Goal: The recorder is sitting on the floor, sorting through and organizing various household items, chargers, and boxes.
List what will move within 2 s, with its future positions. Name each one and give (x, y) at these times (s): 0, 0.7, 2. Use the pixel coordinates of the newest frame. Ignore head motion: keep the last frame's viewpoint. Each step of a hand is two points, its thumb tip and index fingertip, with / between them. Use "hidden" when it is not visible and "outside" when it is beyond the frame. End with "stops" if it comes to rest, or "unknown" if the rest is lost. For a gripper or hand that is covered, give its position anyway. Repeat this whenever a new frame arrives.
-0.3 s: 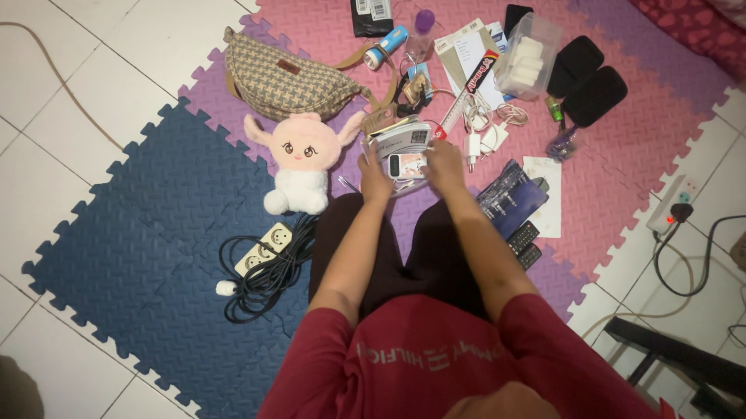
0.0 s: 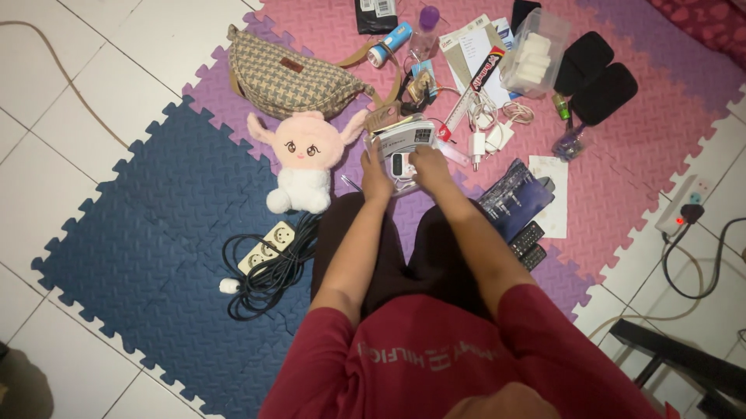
right hand: (413, 172)/(411, 162) (401, 181)/(405, 176) (418, 181)/(413, 159)

